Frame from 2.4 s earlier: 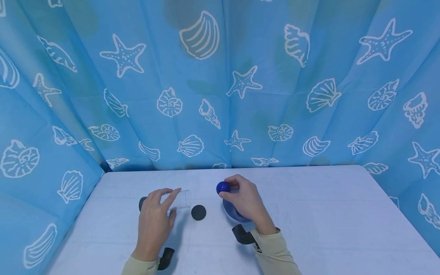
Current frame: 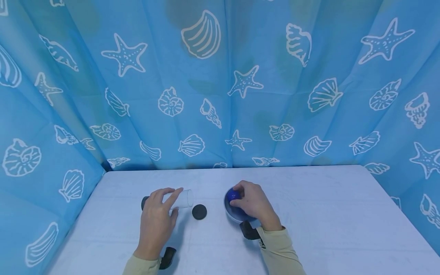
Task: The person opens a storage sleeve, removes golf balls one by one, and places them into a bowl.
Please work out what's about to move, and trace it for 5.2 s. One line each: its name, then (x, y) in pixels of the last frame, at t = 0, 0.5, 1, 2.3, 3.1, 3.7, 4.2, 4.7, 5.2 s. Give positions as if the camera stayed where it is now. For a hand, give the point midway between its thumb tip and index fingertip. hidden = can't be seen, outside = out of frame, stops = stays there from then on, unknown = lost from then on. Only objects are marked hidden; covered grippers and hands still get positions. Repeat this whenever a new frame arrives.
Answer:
right hand: (235, 194) (236, 196) (237, 194) (221, 183) (206, 187) (199, 190) (196, 192) stops

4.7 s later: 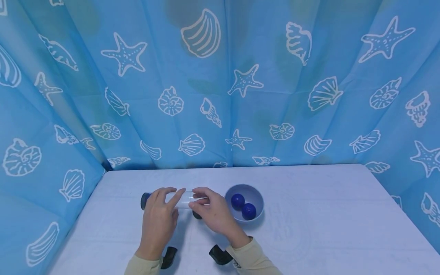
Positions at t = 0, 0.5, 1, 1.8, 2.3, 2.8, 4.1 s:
blue golf ball: (148, 199) (151, 198) (186, 200) (191, 200) (193, 198) (195, 196) (216, 188)
right hand: (196, 193) (196, 193) (195, 194) (197, 193) (198, 192) (200, 190) (220, 184)

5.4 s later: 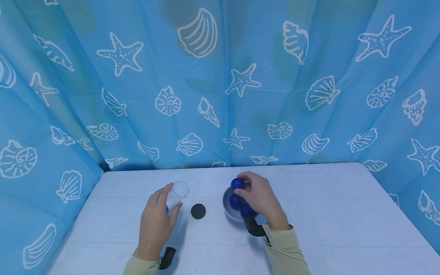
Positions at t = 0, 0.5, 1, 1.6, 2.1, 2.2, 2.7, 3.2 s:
blue golf ball: (238, 186) (242, 187) (245, 191) (243, 191) (240, 193) (240, 192) (238, 195) (238, 195)
right hand: (240, 181) (244, 182) (245, 186) (244, 188) (242, 189) stops

